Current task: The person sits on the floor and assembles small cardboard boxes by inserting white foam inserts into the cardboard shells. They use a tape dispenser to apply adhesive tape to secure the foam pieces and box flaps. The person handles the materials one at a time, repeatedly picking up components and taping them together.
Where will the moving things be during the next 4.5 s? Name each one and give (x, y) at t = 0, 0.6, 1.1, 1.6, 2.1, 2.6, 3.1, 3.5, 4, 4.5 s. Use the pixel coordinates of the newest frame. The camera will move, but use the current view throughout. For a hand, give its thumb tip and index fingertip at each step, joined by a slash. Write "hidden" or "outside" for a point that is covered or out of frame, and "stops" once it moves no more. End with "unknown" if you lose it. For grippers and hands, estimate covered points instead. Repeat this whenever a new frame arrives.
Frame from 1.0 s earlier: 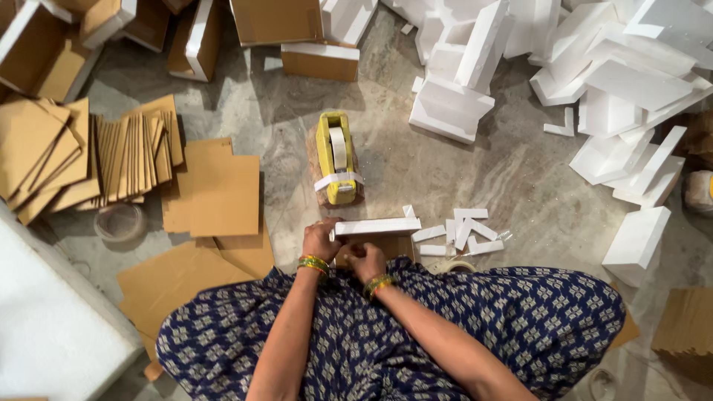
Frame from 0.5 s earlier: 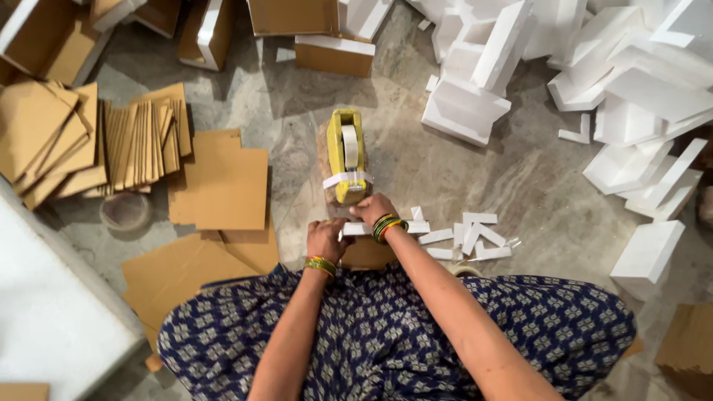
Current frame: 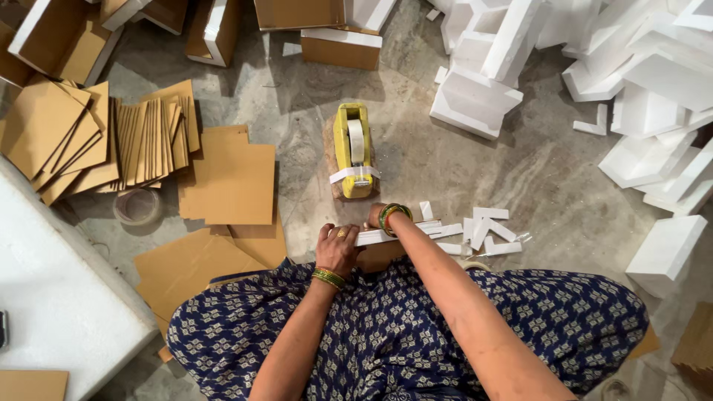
cardboard-covered foam corner piece: (384, 244) (393, 247) (385, 258) hidden hidden hidden hidden hidden hidden hidden
white L-shaped foam piece: (474, 102) (474, 102) (474, 102) (474, 102) (459, 94) (471, 152) (360, 234) (363, 218) (358, 213) (361, 211)
creased brown cardboard sheet: (239, 185) (239, 185) (239, 185) (239, 185) (236, 192) (231, 189) (270, 187) (368, 242) (360, 224) (364, 230)
left hand: (364, 247)/(359, 227) (361, 253)/(360, 236) (338, 258)/(326, 240) (262, 234)/(235, 228) (274, 236)/(244, 210) (274, 228)/(240, 204) (219, 206)/(228, 204) (332, 242)/(323, 235) (331, 237)/(313, 223) (331, 234)/(325, 221)
right hand: (366, 221)/(373, 222) (373, 212)/(374, 224) (417, 258)/(407, 224) outside (455, 109)/(462, 75) (468, 132)/(469, 125) (359, 214)/(361, 194) (395, 220)/(398, 206) (388, 215)/(403, 188) (385, 210)/(390, 194)

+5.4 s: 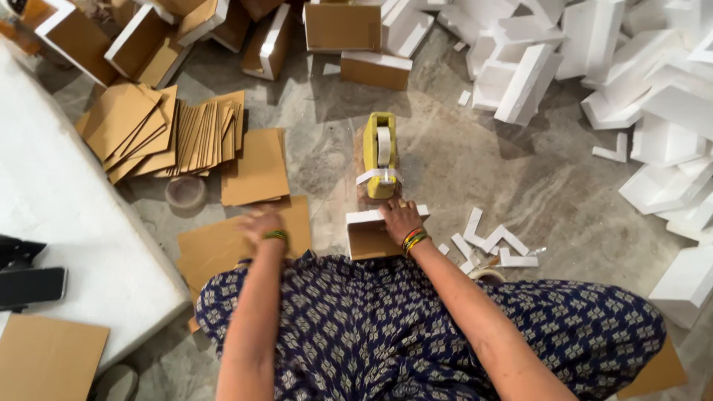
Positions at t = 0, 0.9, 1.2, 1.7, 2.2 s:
white L-shaped foam piece: (381, 221) (394, 214) (375, 249) (356, 253) (366, 226)
creased brown cardboard sheet: (377, 239) (398, 233) (379, 273) (360, 271) (367, 247)
brown cardboard sheet: (228, 247) (317, 221) (342, 237) (363, 228) (361, 209)
left hand: (279, 225)/(268, 208) (282, 196)/(283, 189) (336, 214)/(342, 202) (359, 240)/(356, 231) (355, 241)/(350, 212)
right hand: (388, 218)/(385, 206) (415, 216)/(417, 201) (391, 236)/(372, 237) (364, 248)/(354, 236) (373, 235)/(383, 212)

